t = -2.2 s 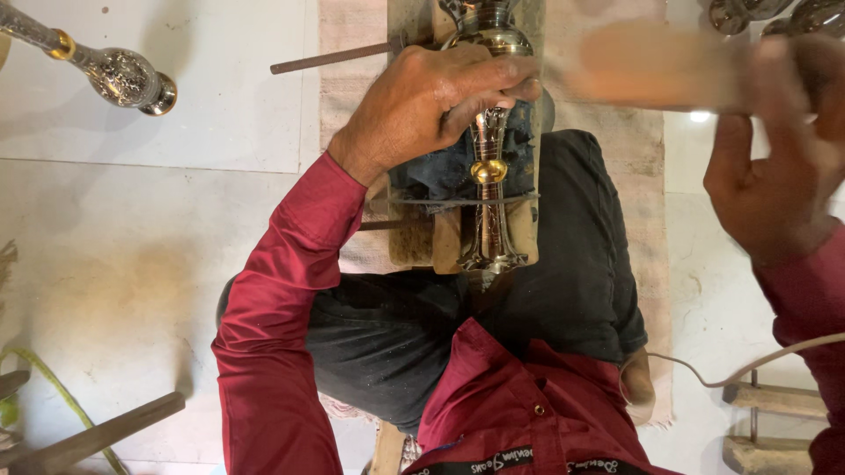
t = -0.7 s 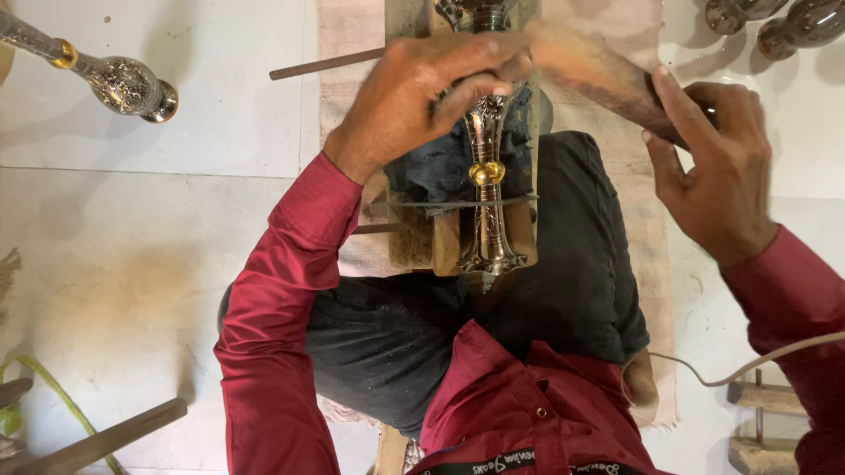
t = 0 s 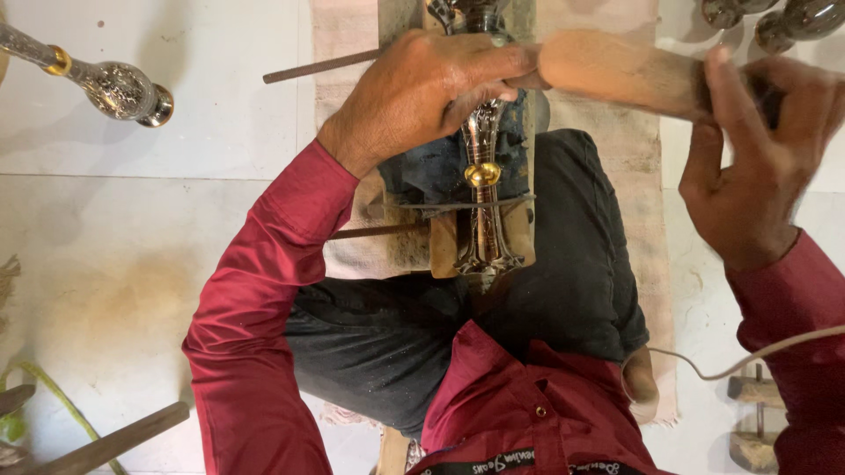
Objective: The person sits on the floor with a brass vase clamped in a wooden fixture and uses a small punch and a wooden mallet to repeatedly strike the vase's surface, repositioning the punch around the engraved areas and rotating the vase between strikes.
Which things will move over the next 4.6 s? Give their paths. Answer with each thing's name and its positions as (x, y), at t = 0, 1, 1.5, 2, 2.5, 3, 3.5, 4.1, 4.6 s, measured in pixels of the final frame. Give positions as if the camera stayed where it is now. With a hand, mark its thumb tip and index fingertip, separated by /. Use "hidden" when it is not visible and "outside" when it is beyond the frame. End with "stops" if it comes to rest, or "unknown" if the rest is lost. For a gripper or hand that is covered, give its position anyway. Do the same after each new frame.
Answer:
wooden mallet: (667, 82) (728, 88) (687, 85) (730, 89) (735, 90) (670, 90) (605, 84) (592, 110) (683, 132)
small metal punch: (518, 82) (525, 87) (524, 89) (526, 87) (532, 85) (531, 83) (449, 69) (530, 78) (530, 105)
left hand: (498, 90)/(536, 50) (503, 95)/(542, 66) (512, 101)/(546, 68) (517, 101)/(548, 68) (523, 94)/(559, 66) (514, 93)/(551, 64) (469, 50)/(455, 30) (524, 98)/(553, 54) (510, 114)/(565, 90)
right hand: (717, 126)/(743, 64) (740, 107)/(729, 69) (738, 120)/(736, 79) (745, 116)/(767, 67) (736, 127)/(780, 76) (718, 132)/(704, 99) (646, 126)/(644, 81) (616, 156)/(627, 99) (637, 176)/(693, 123)

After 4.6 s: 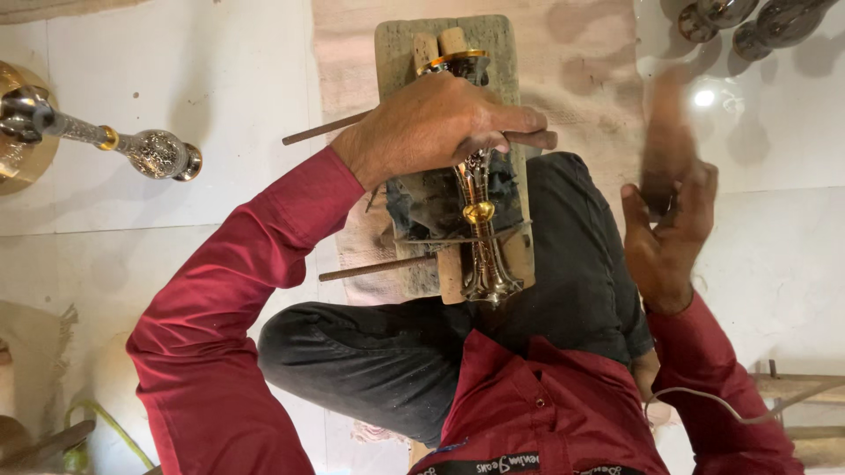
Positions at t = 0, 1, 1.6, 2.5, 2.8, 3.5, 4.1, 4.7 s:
wooden mallet: (667, 148) (627, 172) (695, 181) (639, 172) (707, 185) (569, 180) (590, 174) (683, 151)
small metal punch: (520, 139) (527, 149) (534, 151) (541, 151) (540, 150) (514, 120) (526, 135) (531, 140)
left hand: (503, 147)/(550, 124) (502, 152)/(557, 132) (516, 165)/(570, 135) (520, 158)/(574, 130) (521, 158)/(573, 130) (509, 137)/(537, 98) (499, 144)/(556, 115) (494, 149)/(553, 121)
right hand: (629, 190)/(674, 140) (635, 205)/(666, 181) (646, 201)/(681, 173) (647, 200)/(672, 175) (648, 205)/(687, 176) (577, 224)/(588, 172) (609, 209)/(612, 156) (631, 196)/(657, 165)

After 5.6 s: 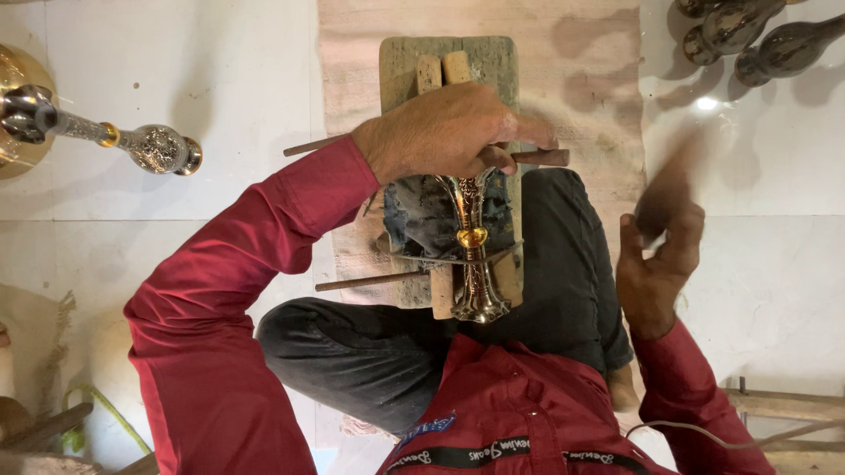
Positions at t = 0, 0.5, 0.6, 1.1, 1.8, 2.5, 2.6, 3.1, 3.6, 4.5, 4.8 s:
wooden mallet: (671, 185) (624, 189) (700, 187) (624, 189) (636, 189) (552, 200) (558, 193) (552, 160) (596, 132) (595, 163) (578, 176)
small metal punch: (531, 157) (532, 161) (533, 160) (532, 162) (536, 160) (458, 119) (440, 135) (444, 183) (451, 195) hidden hidden
left hand: (512, 177)/(530, 151) (510, 175)/(539, 151) (508, 173)/(536, 150) (509, 172)/(562, 150) (510, 167)/(564, 146) (486, 112)/(499, 78) (456, 129)/(456, 103) (453, 173)/(438, 172) (455, 180)/(443, 176) (463, 175)/(448, 165) (456, 203)/(460, 160)
right hand: (628, 218)/(687, 179) (639, 224)/(671, 189) (635, 222)/(665, 192) (633, 224)/(663, 195) (633, 226)/(674, 191) (562, 248)/(575, 199) (561, 240)/(577, 191) (592, 199)/(582, 159) (632, 146)/(570, 123) (608, 178)/(550, 169) (612, 175)/(553, 172)

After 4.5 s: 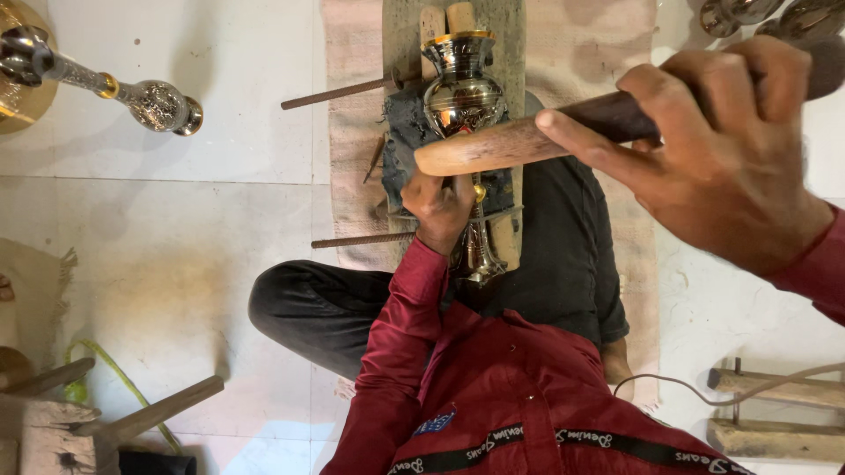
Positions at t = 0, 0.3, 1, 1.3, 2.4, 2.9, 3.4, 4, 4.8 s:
wooden mallet: (601, 121) (582, 136) (602, 121) (585, 129) (576, 122) (581, 99) (618, 26) (510, 30) (503, 21)
small metal punch: hidden hidden hidden hidden (414, 131) (426, 106) (430, 109) (438, 115) (439, 112)
left hand: (466, 142)/(451, 130) (458, 167)/(463, 125) (462, 161)/(465, 130) (467, 145)/(463, 125) (422, 127)/(401, 107) (447, 107)/(426, 85) (442, 100)/(414, 90) (457, 107)/(432, 96) (460, 104)/(437, 91)
right hand: (613, 139)/(554, 126) (618, 136)/(557, 130) (627, 130)/(561, 126) (636, 124)/(566, 118) (618, 152)/(602, 108) (623, 141)/(617, 98) (654, 46)/(605, 16) (574, 42)/outside (616, 24)/outside

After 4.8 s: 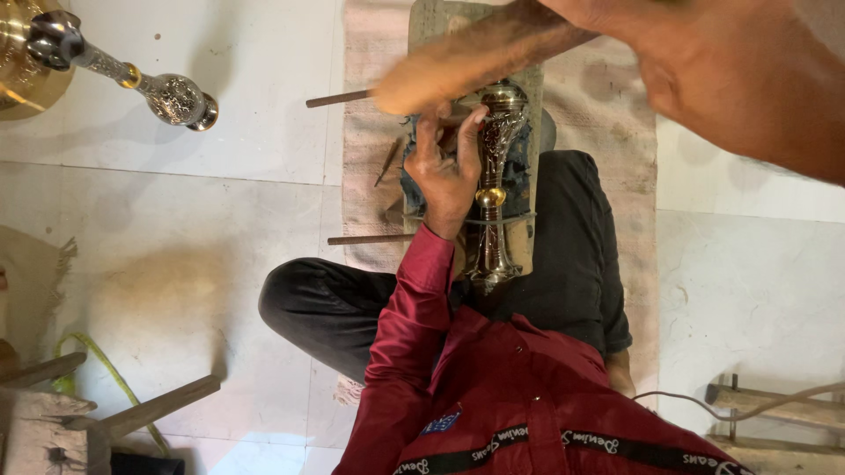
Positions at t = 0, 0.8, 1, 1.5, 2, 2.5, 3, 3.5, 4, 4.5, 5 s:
wooden mallet: (528, 33) (554, 36) (541, 29) (553, 35) (560, 35) (608, 67) (588, 129) (572, 73) (532, 17) (468, 22) (569, 80)
small metal punch: (454, 120) (456, 118) (456, 113) (455, 114) (452, 110) (427, 103) (454, 103) (422, 169) (456, 220) (437, 218) (471, 140)
left hand: (474, 113)/(453, 99) (478, 114)/(457, 91) (477, 111)/(457, 86) (479, 111)/(469, 89) (484, 105)/(471, 74) (445, 94)/(425, 68) (474, 113)/(457, 74) (432, 159)/(405, 138) (475, 218)/(452, 205) (454, 219)/(425, 203) (483, 153)/(483, 132)
right hand: (635, 42)/outside (649, 34)/(582, 10) (648, 41)/(590, 6) (663, 33)/(592, 6) (675, 44)/(603, 3) (666, 93)/(634, 49) (612, 178)/(614, 125) (553, 127)/(574, 115) (478, 41)/(480, 48) (448, 57)/(470, 45) (563, 133)/(586, 114)

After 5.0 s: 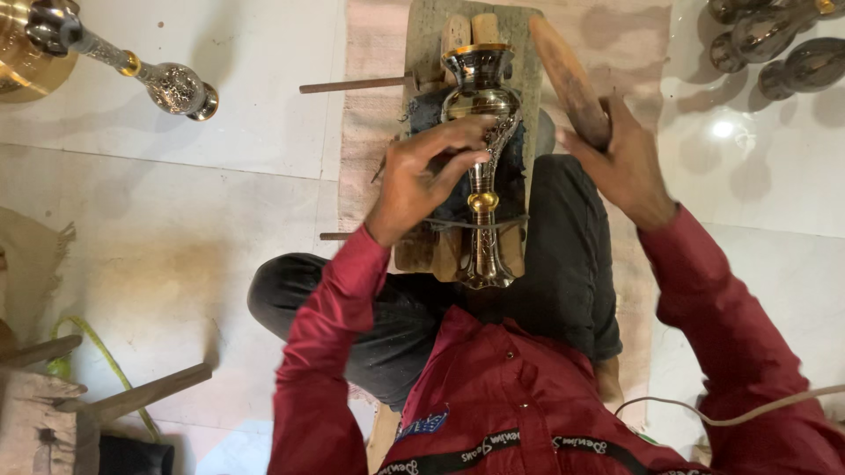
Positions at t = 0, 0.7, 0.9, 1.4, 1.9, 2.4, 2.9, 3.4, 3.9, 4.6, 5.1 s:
wooden mallet: (572, 83) (586, 134) (608, 132) (600, 152) (616, 151) (648, 155) (608, 163) (623, 169) (655, 187) (586, 167) (585, 135)
small metal punch: (469, 140) (511, 149) (512, 147) (510, 148) (521, 145) (523, 145) (504, 151) (521, 152) (520, 153) (454, 108) (494, 132)
left hand: (480, 153)/(481, 133) (492, 154)/(534, 130) (489, 152)/(532, 125) (499, 154)/(538, 124) (508, 156)/(542, 126) (512, 159)/(539, 130) (506, 158)/(546, 129) (507, 164)/(540, 140) (510, 162)/(547, 135) (476, 115)/(478, 79) (492, 146)/(521, 117)
right hand: (563, 137)/(588, 118) (602, 188)/(620, 138) (635, 185)/(647, 129) (641, 195)/(638, 139) (641, 201)/(658, 145) (639, 197)/(686, 138) (649, 201)/(642, 157) (655, 211)/(663, 171) (656, 217)/(693, 182) (605, 220)/(617, 166) (618, 190)/(625, 140)

